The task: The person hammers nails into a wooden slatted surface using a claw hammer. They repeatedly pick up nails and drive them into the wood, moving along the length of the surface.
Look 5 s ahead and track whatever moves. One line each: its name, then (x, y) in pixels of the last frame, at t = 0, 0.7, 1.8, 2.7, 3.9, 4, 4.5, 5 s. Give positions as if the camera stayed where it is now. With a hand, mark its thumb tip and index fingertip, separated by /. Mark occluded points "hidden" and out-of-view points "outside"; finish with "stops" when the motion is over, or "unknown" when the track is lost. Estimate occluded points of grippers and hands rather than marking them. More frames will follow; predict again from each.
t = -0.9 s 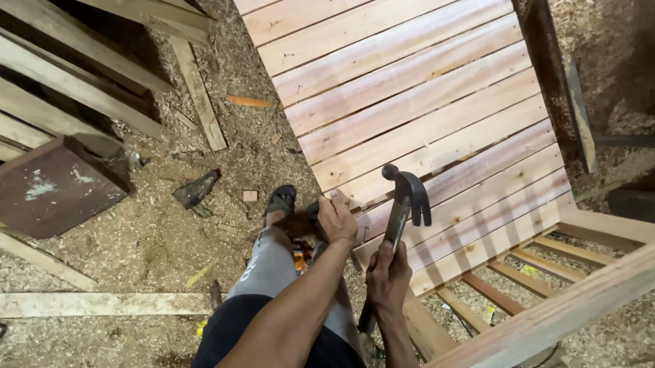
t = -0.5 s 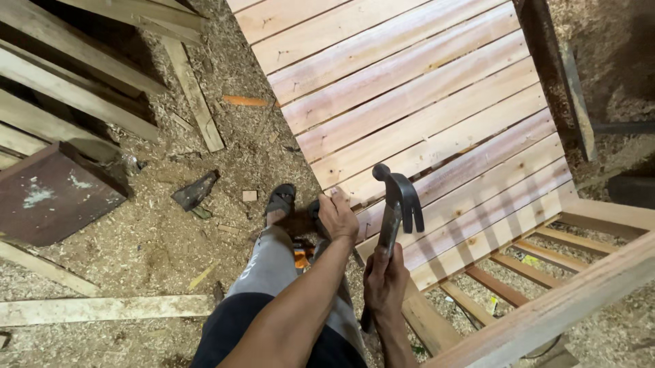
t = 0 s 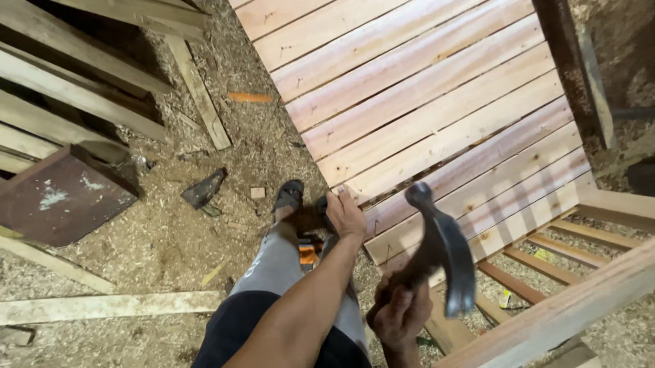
claw hammer: (430, 254) (412, 235) (397, 253) (389, 268) (397, 285) (397, 287) (395, 293) (408, 328)
left hand: (343, 188)/(342, 187) (360, 216)/(352, 219) (350, 216)/(347, 221) (350, 213)/(348, 217) (368, 245)/(362, 254) (368, 244)/(362, 254) (367, 254)/(367, 252) (379, 279)/(381, 279)
right hand: (404, 288)/(396, 274) (397, 264)/(387, 269) (384, 282)/(372, 282) (372, 295)/(368, 286) (382, 309)/(369, 312) (381, 313)/(369, 316) (374, 314)/(365, 312) (388, 349)/(371, 346)

